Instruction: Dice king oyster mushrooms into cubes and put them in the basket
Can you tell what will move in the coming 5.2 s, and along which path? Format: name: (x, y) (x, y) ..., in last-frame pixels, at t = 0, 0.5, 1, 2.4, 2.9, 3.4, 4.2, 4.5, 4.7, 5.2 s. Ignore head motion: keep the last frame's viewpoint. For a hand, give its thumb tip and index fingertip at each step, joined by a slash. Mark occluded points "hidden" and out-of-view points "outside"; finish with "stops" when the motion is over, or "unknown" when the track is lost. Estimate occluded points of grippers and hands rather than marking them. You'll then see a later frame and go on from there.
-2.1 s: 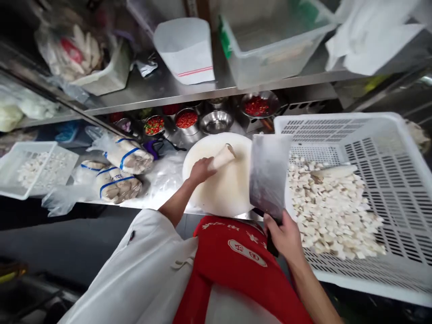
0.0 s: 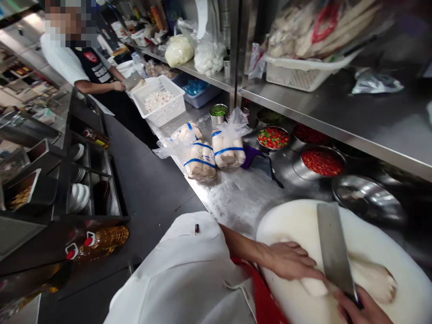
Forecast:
steel cleaver with black handle: hidden (315, 266) (323, 283) (297, 242) (306, 249) (315, 293) (295, 243) (299, 250) (314, 266) (310, 290)
king oyster mushroom, stem half: (313, 283) (289, 256) (290, 257) (290, 260) (291, 254) (290, 256) (297, 254) (295, 256) (295, 256) (295, 252)
left hand: (299, 266)/(314, 275) (283, 270)/(288, 261) (293, 272)/(288, 256) (295, 275)/(294, 258) (293, 274)/(293, 259) (290, 273)/(288, 259) (293, 276)/(294, 258) (290, 279)/(294, 262) (289, 278)/(293, 263) (288, 277)/(289, 264)

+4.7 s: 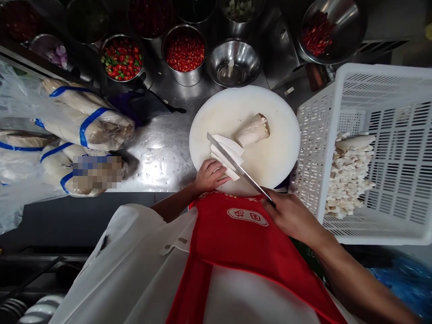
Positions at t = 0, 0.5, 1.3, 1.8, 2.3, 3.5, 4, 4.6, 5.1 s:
steel cleaver with black handle: (233, 162) (239, 180) (218, 162) (232, 153) (288, 139) (245, 165) (235, 167) (224, 166) (229, 172)
king oyster mushroom, stem half: (225, 164) (224, 160) (225, 157) (229, 158) (230, 156) (230, 165) stops
left hand: (230, 181)/(226, 170) (229, 181)/(226, 172) (227, 177)/(225, 172) (227, 170)/(229, 165) (227, 172)/(238, 163) (223, 178)/(230, 169) (228, 183)/(226, 173) (229, 183)/(226, 175) (228, 183)/(225, 178)
right hand: (263, 199)/(253, 191) (268, 211)/(255, 199) (247, 192)/(234, 175) (256, 189)/(248, 188) (288, 197)/(288, 202) (268, 192)/(261, 186) (264, 200)/(254, 190) (249, 193)/(243, 187) (257, 202)/(249, 196)

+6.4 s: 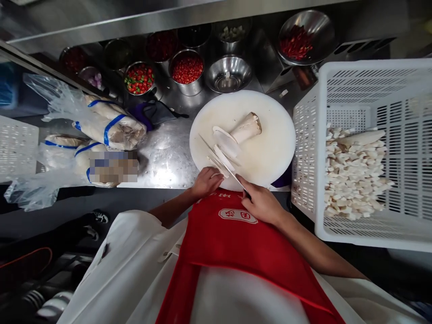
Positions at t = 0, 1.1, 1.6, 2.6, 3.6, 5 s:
steel cleaver with black handle: (219, 158) (233, 164) (232, 165) (232, 162) (229, 170) (220, 167)
king oyster mushroom, stem half: (223, 156) (199, 134) (226, 159) (227, 160) (228, 161) (228, 155)
left hand: (222, 181)/(224, 177) (200, 137)/(199, 127) (214, 171)/(219, 162) (224, 177)/(223, 171) stops
right hand: (245, 197)/(235, 176) (259, 192)/(245, 177) (252, 189)/(246, 182) (253, 190)/(247, 184) (254, 197)/(246, 191) (236, 191)/(224, 174)

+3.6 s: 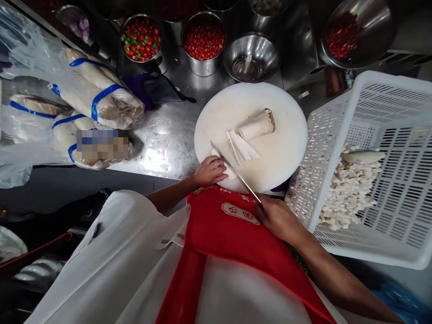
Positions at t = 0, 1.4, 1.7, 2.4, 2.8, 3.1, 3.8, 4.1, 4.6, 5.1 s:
steel cleaver with black handle: (234, 171) (225, 166) (226, 155) (286, 177) (273, 160) (267, 158) (253, 156) (252, 154) (258, 153) (255, 160)
king oyster mushroom, stem half: (232, 160) (234, 153) (234, 154) (253, 144) (245, 153) (243, 154) (236, 151) (237, 148) (236, 150) (237, 152)
king oyster mushroom, brown cap half: (257, 124) (257, 124) (257, 124) (256, 112) (259, 99) stops
left hand: (227, 177)/(225, 170) (223, 176)/(223, 172) (221, 174)/(223, 170) (248, 159)/(254, 130) (237, 142)/(232, 132) (235, 140)/(236, 141) (239, 164)/(237, 139) (244, 162)/(236, 137) (238, 164)/(239, 155) (239, 161)/(240, 154)
right hand: (256, 204)/(248, 196) (238, 194)/(228, 174) (252, 204)/(244, 182) (277, 215)/(271, 201) (273, 198)/(270, 181) (271, 198)/(264, 179) (266, 192)/(256, 175) (267, 190)/(257, 173) (276, 193)/(265, 184) (277, 197)/(267, 186)

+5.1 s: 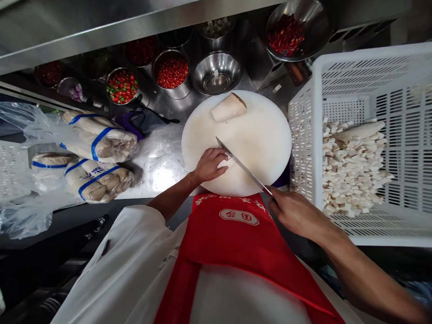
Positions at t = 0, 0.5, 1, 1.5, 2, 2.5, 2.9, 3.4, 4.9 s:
steel cleaver with black handle: (240, 164) (227, 151) (219, 147) (232, 163) (221, 153) (213, 147) (222, 164) (210, 150) (205, 153)
left hand: (227, 168)/(227, 161) (225, 171)/(225, 164) (226, 171)/(227, 164) (224, 171)/(224, 167) (222, 174)/(222, 169) (223, 173)/(223, 168) (221, 174)/(220, 171) (221, 176)/(219, 171) (217, 179)/(215, 175)
right hand: (267, 196)/(258, 187) (252, 184)/(246, 177) (242, 175)/(241, 176) (255, 193)/(251, 191) (245, 183)/(241, 180) (234, 175)/(233, 175) (249, 195)/(245, 192) (232, 177)/(232, 177) (226, 180)/(226, 180)

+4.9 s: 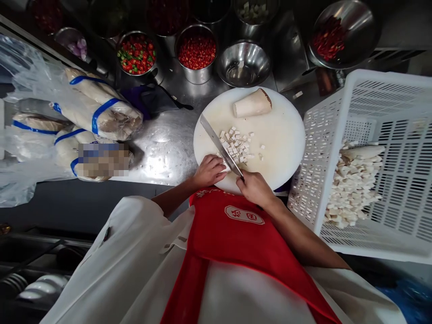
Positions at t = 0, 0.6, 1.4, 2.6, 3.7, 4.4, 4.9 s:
steel cleaver with black handle: (219, 145) (215, 151) (219, 158) (211, 160) (245, 179) (273, 171) (268, 178)
king oyster mushroom, stem half: (233, 149) (232, 150) (232, 149) (230, 151) (241, 160) (230, 148) (234, 154)
left hand: (226, 174)/(225, 169) (224, 172)/(224, 169) (222, 173)/(221, 171) (220, 177)/(221, 176) (255, 174)/(256, 149) (232, 134)/(231, 123) (226, 165)/(231, 143)
right hand: (238, 176)/(236, 177) (238, 183)/(236, 183) (242, 192)/(240, 193) (236, 188)/(235, 190) (263, 214)/(247, 200) (271, 217)/(272, 196) (258, 221)/(257, 208)

